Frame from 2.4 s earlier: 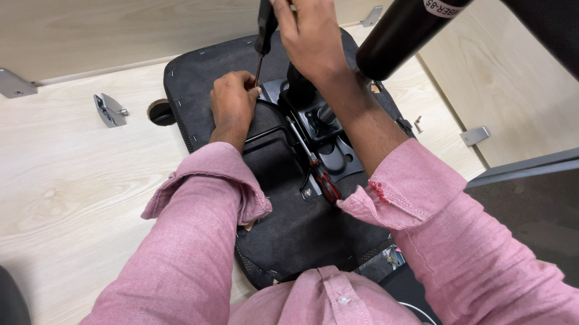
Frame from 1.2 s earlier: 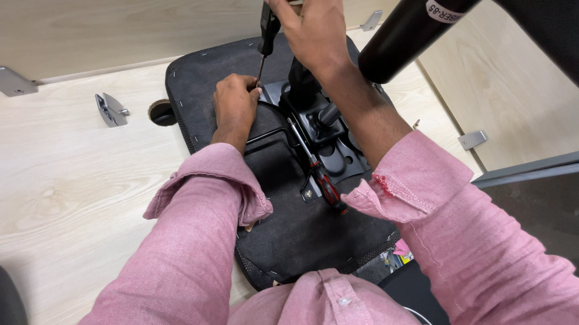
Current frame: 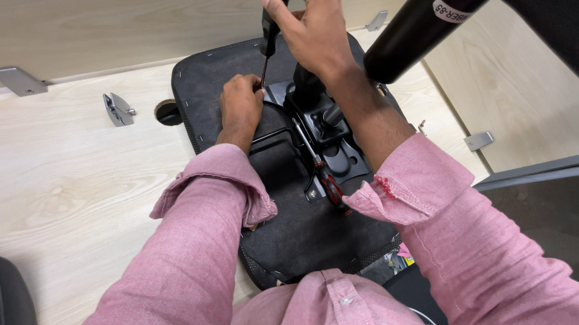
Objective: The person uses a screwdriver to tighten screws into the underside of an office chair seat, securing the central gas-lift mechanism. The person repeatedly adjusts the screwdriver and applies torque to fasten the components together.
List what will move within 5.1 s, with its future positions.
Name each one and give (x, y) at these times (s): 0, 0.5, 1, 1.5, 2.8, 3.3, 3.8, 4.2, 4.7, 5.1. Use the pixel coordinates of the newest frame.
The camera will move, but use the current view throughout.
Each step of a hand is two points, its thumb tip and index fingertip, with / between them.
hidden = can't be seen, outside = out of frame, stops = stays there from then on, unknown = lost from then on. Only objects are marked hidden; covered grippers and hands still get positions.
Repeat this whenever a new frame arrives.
right hand: outside/(272, 1) (271, 2)/(279, 17) (277, 4)/(288, 31) (276, 1)/(285, 23) (269, 8)/(274, 15) (283, 6)/(285, 17) (278, 8)/(286, 12) (277, 5)/(288, 31) (280, 6)/(293, 36) (271, 18)/(274, 19)

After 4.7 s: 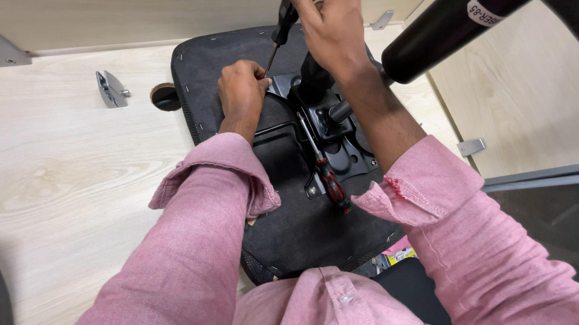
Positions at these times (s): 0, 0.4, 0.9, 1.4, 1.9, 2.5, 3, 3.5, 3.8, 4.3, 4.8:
black-handled screwdriver: (281, 32) (278, 32) (276, 34) (274, 36) (275, 38) (278, 38) (276, 37) (273, 39) (279, 41) (274, 45) (274, 44)
right hand: outside/(306, 25) (287, 4)/(289, 6) (283, 7)/(285, 13) (276, 10)/(280, 11) (277, 14)/(288, 20) (296, 6)/(305, 32) (303, 4)/(306, 31) outside/(295, 20) outside/(304, 23) (286, 5)/(289, 24) (288, 7)/(293, 33)

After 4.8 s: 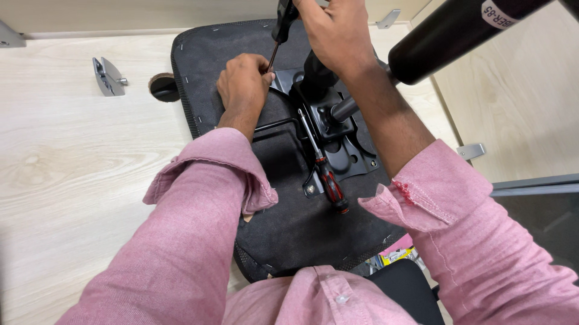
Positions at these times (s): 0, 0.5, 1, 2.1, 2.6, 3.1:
black-handled screwdriver: (281, 30) (281, 31) (280, 31) (284, 29) (293, 33) (290, 32)
right hand: outside/(302, 19) outside/(306, 24) outside/(305, 24) outside/(307, 18) outside outside/(311, 5)

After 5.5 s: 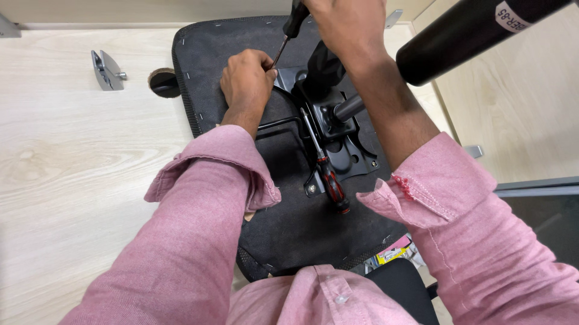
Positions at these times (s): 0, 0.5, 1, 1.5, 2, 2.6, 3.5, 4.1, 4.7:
right hand: outside/(314, 4) outside/(322, 10) outside/(314, 7) outside/(312, 9) outside/(314, 13) outside/(303, 9) outside/(305, 4) outside outside

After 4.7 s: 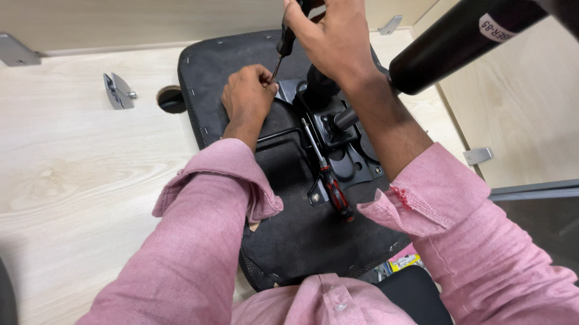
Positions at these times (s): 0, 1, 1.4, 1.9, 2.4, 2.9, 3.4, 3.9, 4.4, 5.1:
left hand: (275, 89)/(271, 87) (277, 86)/(270, 85) (276, 86)/(270, 84) (275, 88)/(271, 83) (278, 87)/(269, 83) (275, 89)/(264, 66) (272, 89)/(267, 69) (274, 90)/(265, 69) (271, 90)/(267, 71) (271, 91)/(268, 73)
right hand: (291, 7)/(300, 9) (281, 24)/(280, 9) (286, 6)/(292, 3) (277, 2)/(288, 9) (296, 10)/(303, 24) (286, 16)/(299, 25) (296, 3)/(302, 13) (297, 6)/(301, 23) (280, 8)/(296, 16) (304, 7)/(301, 16)

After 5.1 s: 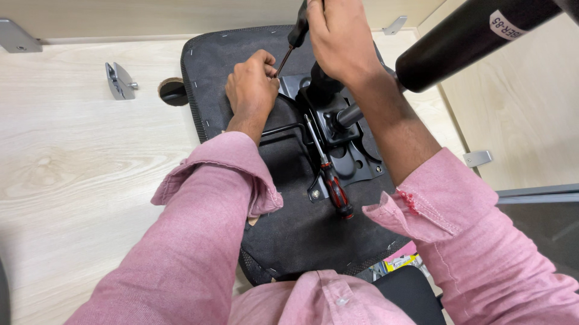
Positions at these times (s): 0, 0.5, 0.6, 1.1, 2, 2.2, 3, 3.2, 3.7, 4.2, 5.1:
right hand: outside/(308, 6) (303, 3)/(303, 3) (301, 7)/(299, 8) (298, 14)/(294, 16) (293, 5)/outside (294, 4)/outside (295, 10)/outside (294, 11)/outside (301, 8)/(305, 4) (300, 12)/outside (300, 11)/(300, 9)

